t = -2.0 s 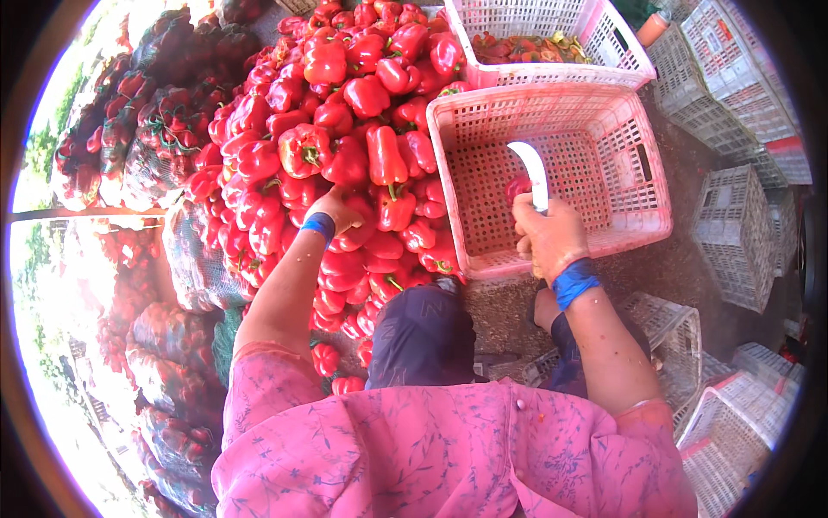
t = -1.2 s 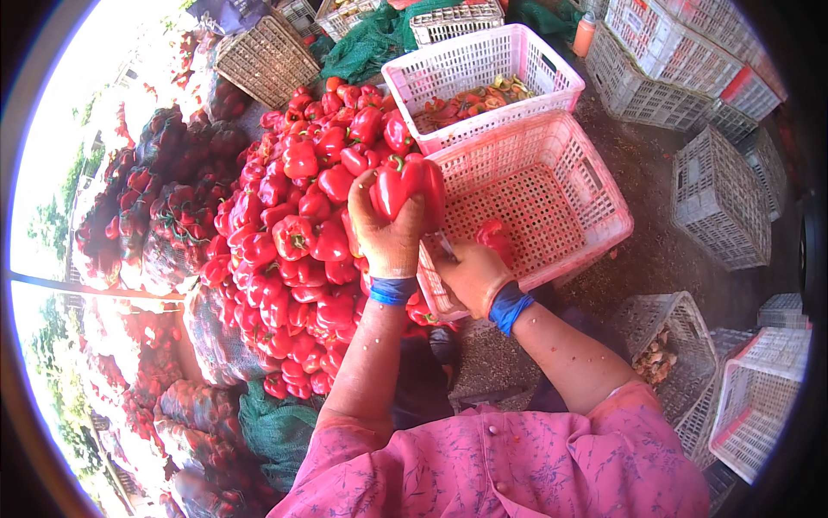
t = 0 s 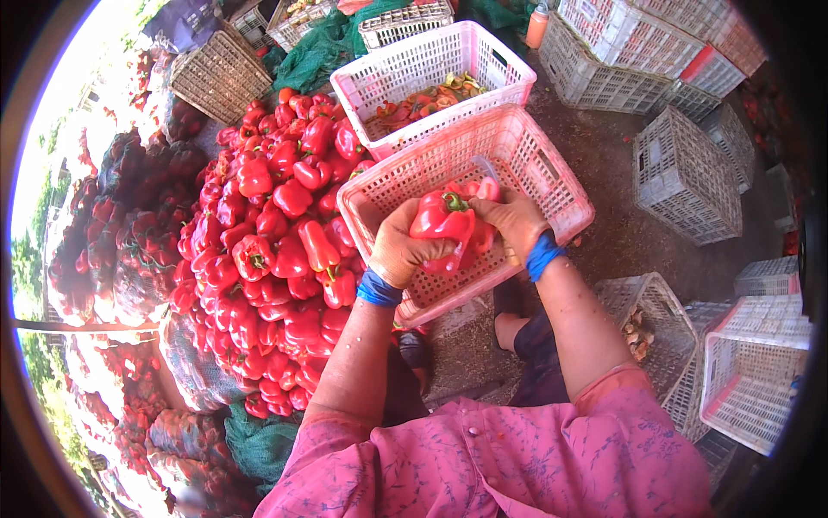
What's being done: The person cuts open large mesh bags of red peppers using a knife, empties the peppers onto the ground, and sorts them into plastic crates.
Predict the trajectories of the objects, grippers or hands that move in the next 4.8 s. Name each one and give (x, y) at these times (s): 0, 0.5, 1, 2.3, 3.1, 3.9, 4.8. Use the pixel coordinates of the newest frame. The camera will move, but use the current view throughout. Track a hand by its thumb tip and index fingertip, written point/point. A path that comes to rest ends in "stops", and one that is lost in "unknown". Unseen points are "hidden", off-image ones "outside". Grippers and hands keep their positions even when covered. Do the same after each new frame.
curved knife with wooden handle: (493, 184) (479, 194) (477, 193) (476, 206) (476, 195) (471, 199) (663, 289)
large red bell pepper: (446, 229) (447, 219) (450, 212) (470, 232) (483, 209) (494, 209) (392, 227)
left hand: (456, 245)/(442, 204) (450, 239)/(433, 206) (459, 212)/(434, 196) (449, 239)/(466, 203) (476, 244)/(441, 195) (458, 244)/(451, 208) (355, 285)/(336, 273)
right hand: (480, 197)/(483, 201) (467, 210)/(474, 209) (459, 212)/(463, 203) (466, 228)/(468, 249) (456, 218)/(454, 225) (468, 228)/(462, 239) (654, 298)/(662, 296)

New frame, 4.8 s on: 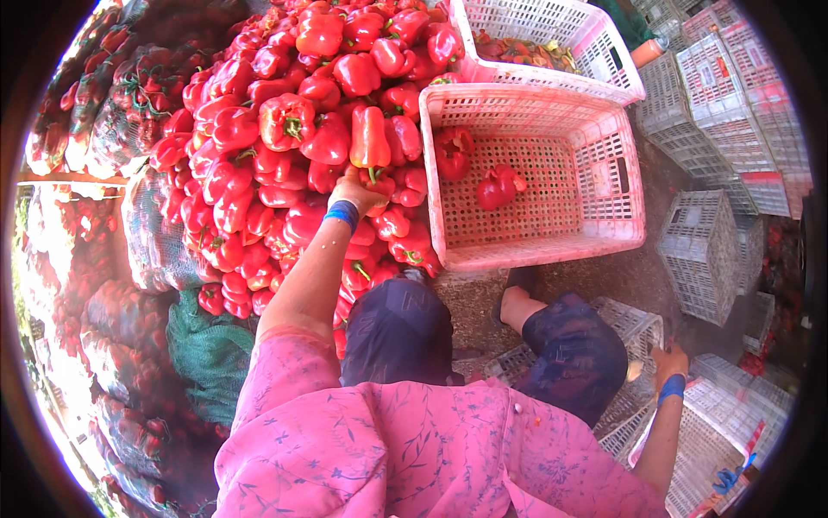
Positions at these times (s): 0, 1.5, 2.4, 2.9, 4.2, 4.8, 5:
curved knife with wooden handle: (669, 337) (548, 195) (625, 186) (636, 183) (622, 182) stops
red bell pepper with green stem: (375, 189) (525, 141) (556, 177) (551, 159) (563, 192) (553, 170) (551, 167)
left hand: (384, 197)/(364, 175) (556, 154)/(529, 104) (590, 195)/(573, 154) (593, 193)/(584, 138) (580, 223)/(592, 159) (582, 213)/(582, 145) (571, 197)/(574, 132)
right hand: (660, 341)/(663, 342) (549, 219)/(545, 223) (597, 213)/(587, 207) (625, 187)/(603, 194) (611, 178)/(595, 192) stops

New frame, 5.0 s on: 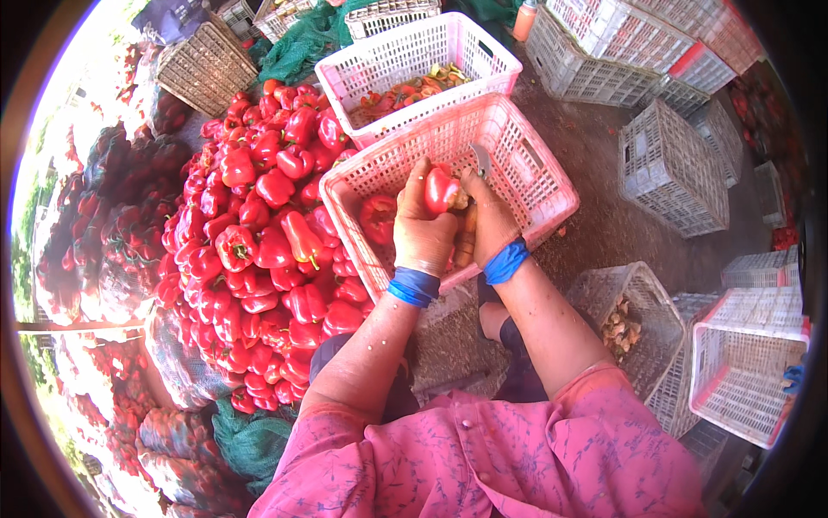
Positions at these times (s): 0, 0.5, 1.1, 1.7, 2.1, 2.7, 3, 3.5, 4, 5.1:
curved knife with wooden handle: (481, 168) (466, 172) (671, 250) (542, 182) (365, 189) (442, 194) (464, 189) (455, 194) (418, 215) (663, 303)
red bell pepper with green stem: (441, 190) (444, 185) (402, 265) stops
long orange-red bell pepper: (303, 240) (303, 240) (298, 235) (295, 232) (348, 209) (359, 190) (413, 203) (411, 210) (401, 206) (428, 245)
left hand: (447, 212)/(419, 159) (446, 204)/(419, 166) (323, 207)/(288, 216) (291, 228)/(283, 228) (352, 216)/(329, 181) (345, 182)/(359, 173) (422, 202)/(422, 184) (401, 206)/(425, 186) (380, 190)/(403, 187) (392, 198)/(382, 221)
right hand: (471, 175)/(453, 197) (436, 199)/(433, 196) (648, 272)/(654, 258) (535, 196)/(532, 210) (372, 210)/(387, 224) (415, 215)/(438, 196) (431, 211)/(433, 210) (438, 207)/(437, 231) (406, 229)/(421, 199) (653, 313)/(659, 315)

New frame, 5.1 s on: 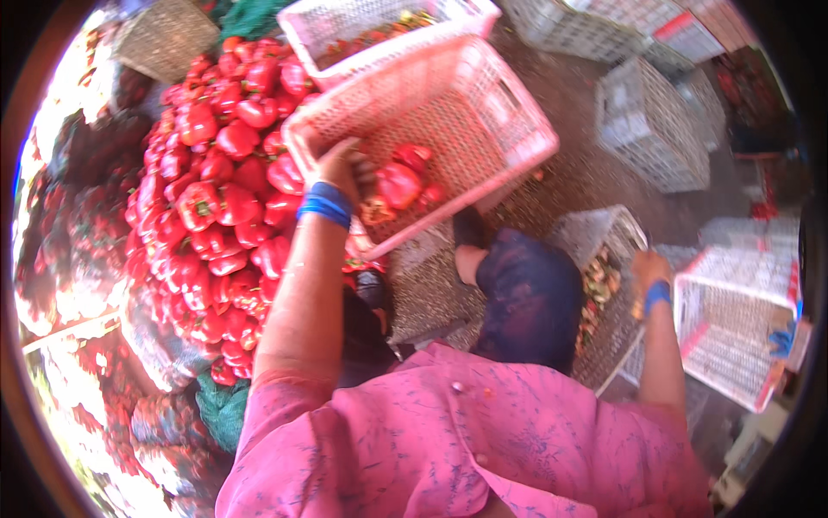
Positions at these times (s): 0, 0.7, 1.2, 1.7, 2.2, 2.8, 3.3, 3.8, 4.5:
curved knife with wooden handle: (642, 249) (599, 218) (548, 173) (599, 162) (331, 126) (371, 150) (378, 127) (430, 98) (384, 132)
round red bell pepper: hidden hidden (273, 261) (258, 256) (290, 138) (298, 134) (351, 146) (385, 161) (370, 148)
gray plastic crate of pepper cores: (600, 278) (586, 251) (580, 227) stops
left hand: (355, 138)/(346, 162) (245, 267)/(240, 276) (294, 258)/(254, 261) (238, 257)/(250, 248) (311, 158)/(253, 129) (286, 141)/(293, 124) (369, 150)/(347, 124) (374, 164)/(377, 136) (352, 133)/(376, 128)
right hand: (632, 258)/(638, 260) (584, 226)/(590, 228) (539, 183)/(554, 186) (577, 149)/(570, 161) (332, 146)/(355, 160) (375, 169)/(390, 168) (369, 167)/(389, 123) (417, 142)/(415, 140) (374, 145)/(382, 134)

